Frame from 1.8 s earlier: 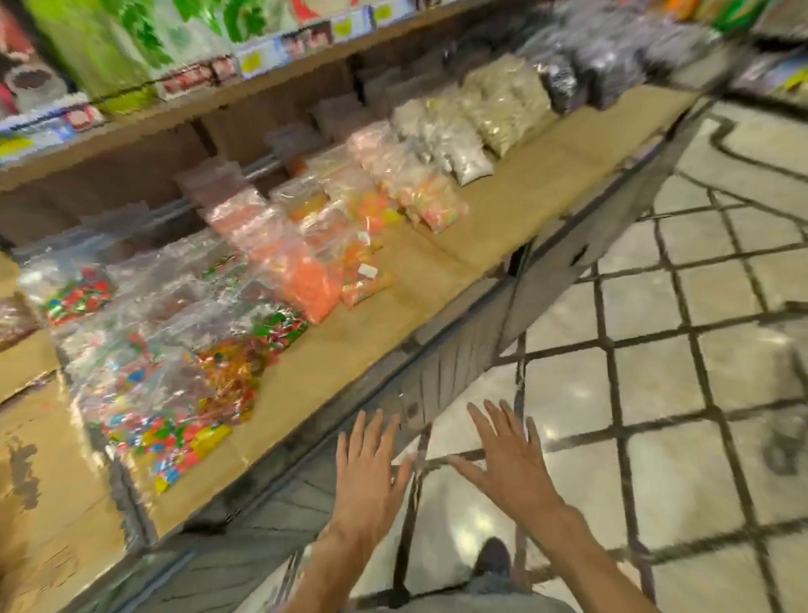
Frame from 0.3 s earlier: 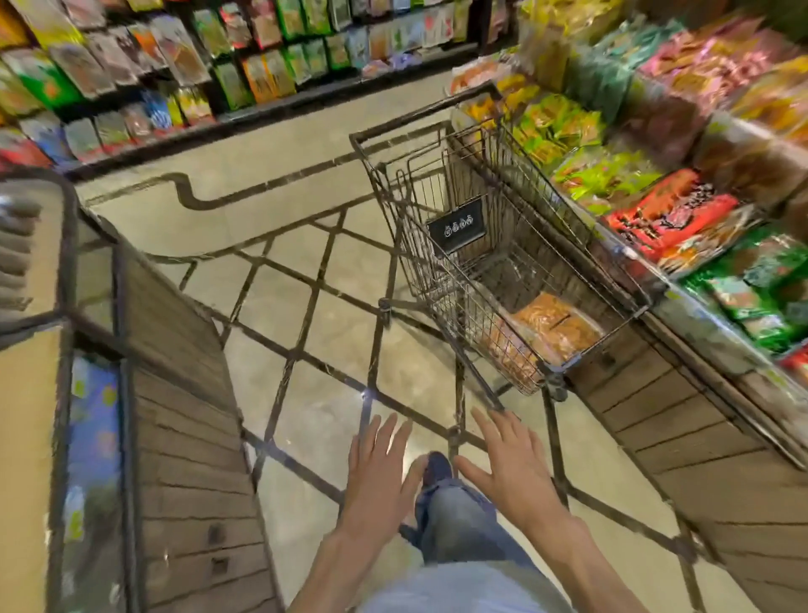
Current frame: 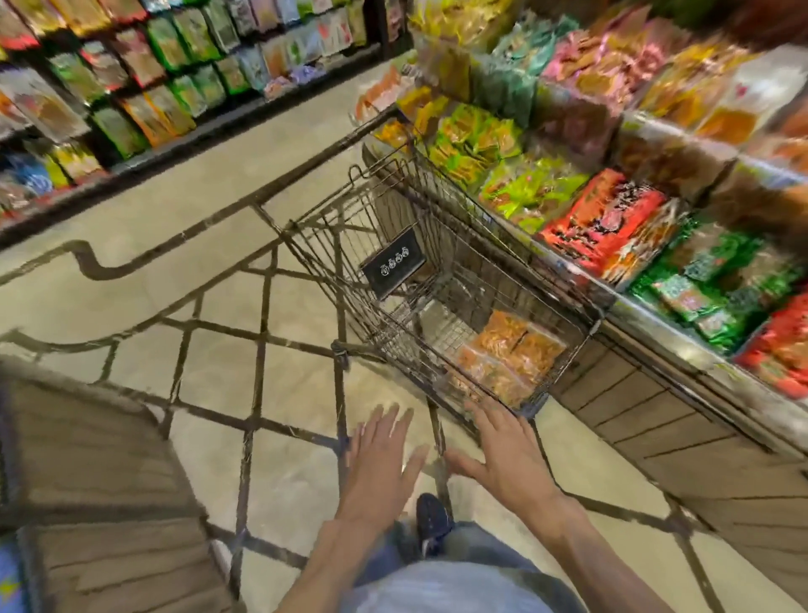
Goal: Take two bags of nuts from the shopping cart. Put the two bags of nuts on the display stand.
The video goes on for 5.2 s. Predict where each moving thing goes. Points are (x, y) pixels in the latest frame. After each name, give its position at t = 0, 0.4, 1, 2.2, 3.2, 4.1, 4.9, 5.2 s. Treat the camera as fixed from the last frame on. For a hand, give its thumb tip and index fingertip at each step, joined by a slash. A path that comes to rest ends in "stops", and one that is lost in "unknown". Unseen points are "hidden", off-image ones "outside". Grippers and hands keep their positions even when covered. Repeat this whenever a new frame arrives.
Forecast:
clear zip bag of almonds: (501, 334) (501, 334) (501, 334) (451, 321) (494, 270) (752, 522) hidden hidden
clear zip bag of almonds: (538, 353) (538, 353) (538, 353) (534, 350) (542, 318) outside hidden hidden
left hand: (421, 440)/(410, 405) (475, 340)/(471, 323) (499, 309)/(497, 304) (463, 319)/(447, 313) (511, 259)/(494, 260) (784, 545)/(787, 502) unknown
right hand: (448, 444)/(469, 397) (486, 347)/(512, 324) (515, 313)/(540, 320) (522, 346)/(519, 356) (547, 287)/(564, 305) outside unknown

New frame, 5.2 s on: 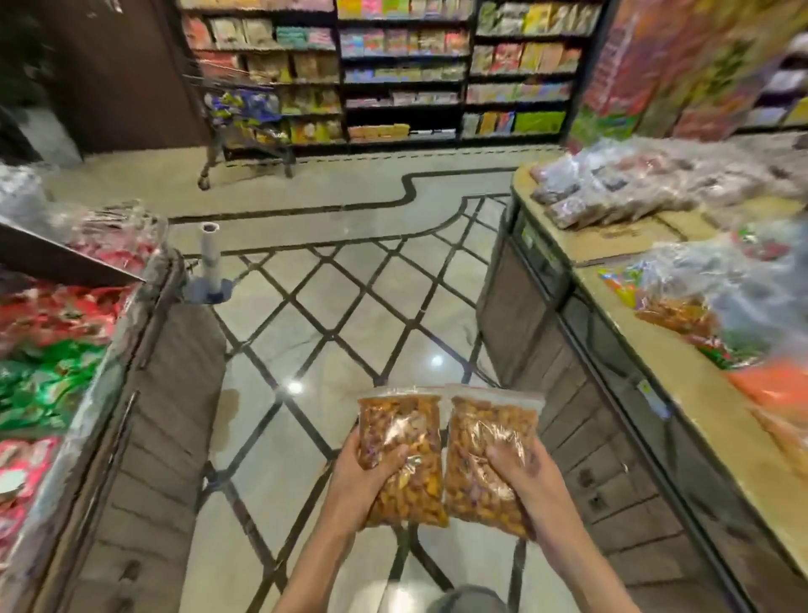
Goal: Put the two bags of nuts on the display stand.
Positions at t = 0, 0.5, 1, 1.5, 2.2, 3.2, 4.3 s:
clear zip bag of almonds: (401, 458) (454, 294) (495, 228) (551, 194) (667, 211) (710, 220) (710, 220)
clear zip bag of almonds: (491, 461) (510, 308) (537, 240) (579, 227) (658, 227) (666, 223) (678, 227)
left hand: (413, 445)/(381, 414) (465, 278)/(447, 275) (501, 217)/(495, 214) (558, 181)/(559, 186) (673, 198)/(669, 206) (685, 202)/(685, 208) (670, 214)/(677, 210)
right hand: (488, 450)/(493, 432) (506, 288)/(511, 291) (539, 216)/(546, 228) (588, 198)/(603, 232) (671, 202)/(677, 231) (673, 205)/(682, 221) (683, 213)/(713, 232)

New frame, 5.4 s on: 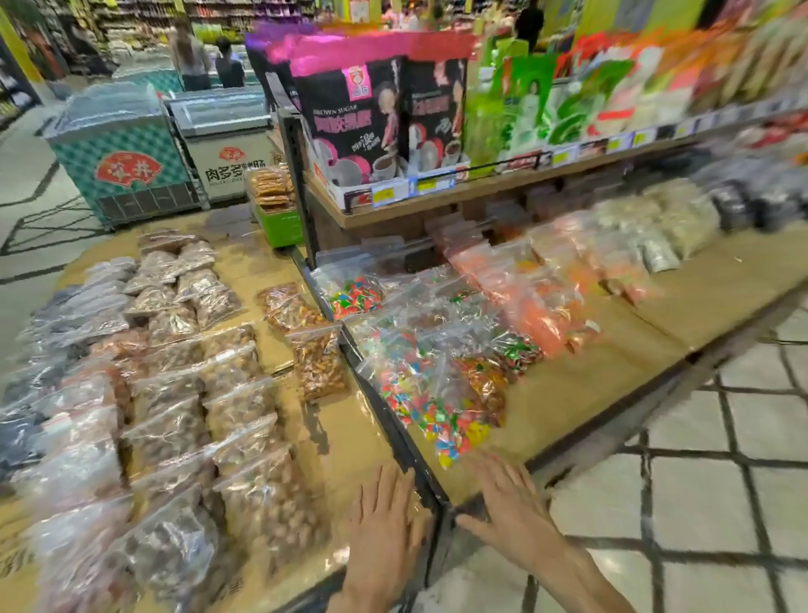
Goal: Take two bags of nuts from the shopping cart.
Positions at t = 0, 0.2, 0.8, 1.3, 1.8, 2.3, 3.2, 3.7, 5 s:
left hand: (426, 500)/(416, 479) (501, 525)/(480, 506) outside/(800, 489) outside outside outside outside outside outside
right hand: (453, 507)/(465, 453) (530, 526)/(550, 473) outside outside outside outside outside outside outside

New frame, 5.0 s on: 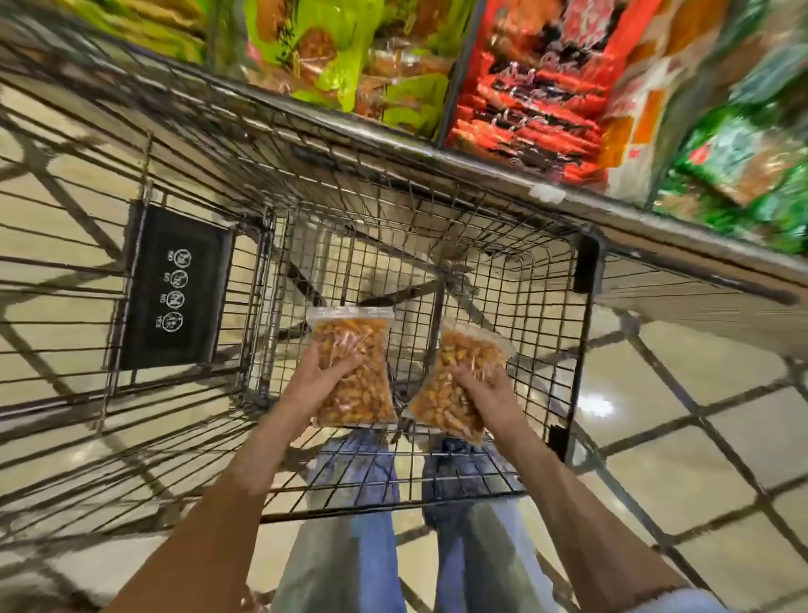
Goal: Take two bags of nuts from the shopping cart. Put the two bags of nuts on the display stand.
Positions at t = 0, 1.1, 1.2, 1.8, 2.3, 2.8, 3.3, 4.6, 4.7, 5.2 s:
clear zip bag of almonds: (352, 368) outside outside outside outside outside outside outside outside outside
clear zip bag of almonds: (457, 383) outside outside outside outside outside outside outside outside outside
left hand: (369, 355)/(346, 336) outside outside outside outside outside outside outside outside outside
right hand: (447, 367)/(465, 366) outside outside outside outside outside outside outside outside outside

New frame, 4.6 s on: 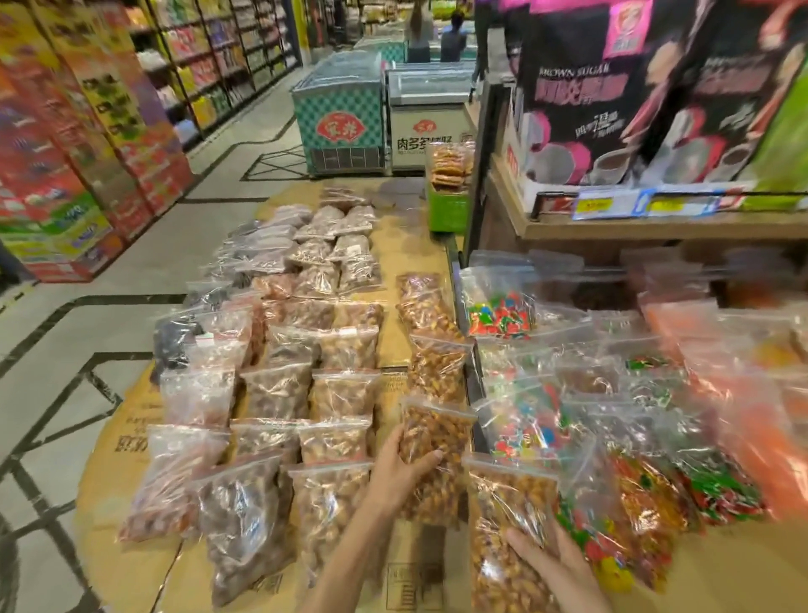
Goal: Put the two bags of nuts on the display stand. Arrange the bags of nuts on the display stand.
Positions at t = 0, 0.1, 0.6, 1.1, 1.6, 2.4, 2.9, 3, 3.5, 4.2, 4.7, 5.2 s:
clear zip bag of almonds: (436, 458) (445, 431) (444, 395) stops
clear zip bag of almonds: (513, 533) (513, 524) (472, 517) (432, 471) (434, 466) (451, 475) stops
zip bag of dark round nuts: (288, 350) (288, 350) (288, 350) (288, 350) (288, 350) (288, 350) (288, 350) (288, 350) (290, 345) (293, 333) (286, 333) (283, 331)
zip bag of pecans: (348, 349) (348, 349) (348, 349) (348, 349) (348, 349) (348, 349) (348, 349) (348, 349) (342, 346) (342, 335) (335, 329) (335, 329)
left hand: (445, 457)/(423, 426) (453, 427)/(430, 397) (423, 450)/(416, 429) (430, 475)/(389, 441) (419, 481)/(404, 434) (292, 408)/(290, 376) (288, 348)/(275, 323) (290, 347)/(270, 321) (285, 343)/(268, 336) (286, 332)/(272, 322) (279, 336)/(266, 323) (291, 395)/(270, 386)
right hand: (511, 510)/(532, 484) (502, 512)/(512, 479) (460, 478)/(481, 460) (429, 460)/(467, 421) (432, 494)/(463, 441) (348, 414)/(386, 373) (325, 348)/(367, 321) (329, 345)/(371, 321) (333, 352)/(373, 332) (341, 340)/(377, 330) (331, 351)/(384, 339) (325, 392)/(378, 377)

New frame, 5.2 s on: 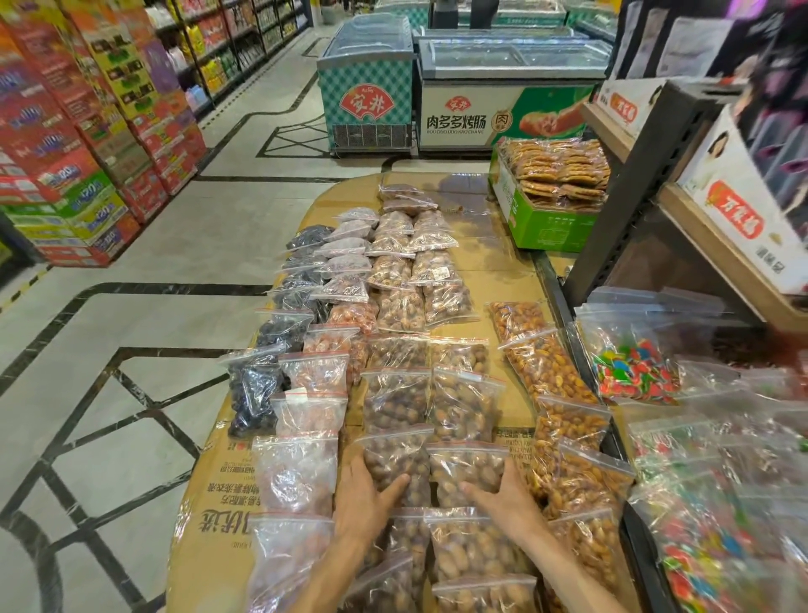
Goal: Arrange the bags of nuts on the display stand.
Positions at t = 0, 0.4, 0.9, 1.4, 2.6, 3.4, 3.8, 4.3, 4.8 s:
zip bag of dark round nuts: (399, 533) (399, 533) (399, 533) (395, 538) (395, 516) stops
zip bag of pecans: (475, 545) (475, 545) (475, 545) (467, 542) (470, 517) stops
zip bag of dark round nuts: (381, 588) (381, 588) (381, 588) (381, 588) (381, 588) (381, 588) (391, 606) stops
zip bag of pecans: (486, 598) (486, 598) (486, 598) (486, 598) (486, 598) (486, 598) outside stops
left hand: (410, 476)/(377, 457) (405, 456)/(372, 421) (404, 458)/(361, 423) (418, 535)/(356, 451) (389, 504)/(362, 467) (392, 577)/(360, 516) outside/(340, 565) (391, 612)/(338, 609) outside/(351, 589)
right hand: (455, 476)/(499, 446) (461, 445)/(493, 418) (461, 455)/(503, 431) (473, 518)/(520, 465) (467, 512)/(504, 471) (464, 587)/(516, 523) outside/(488, 583) outside outside/(492, 605)

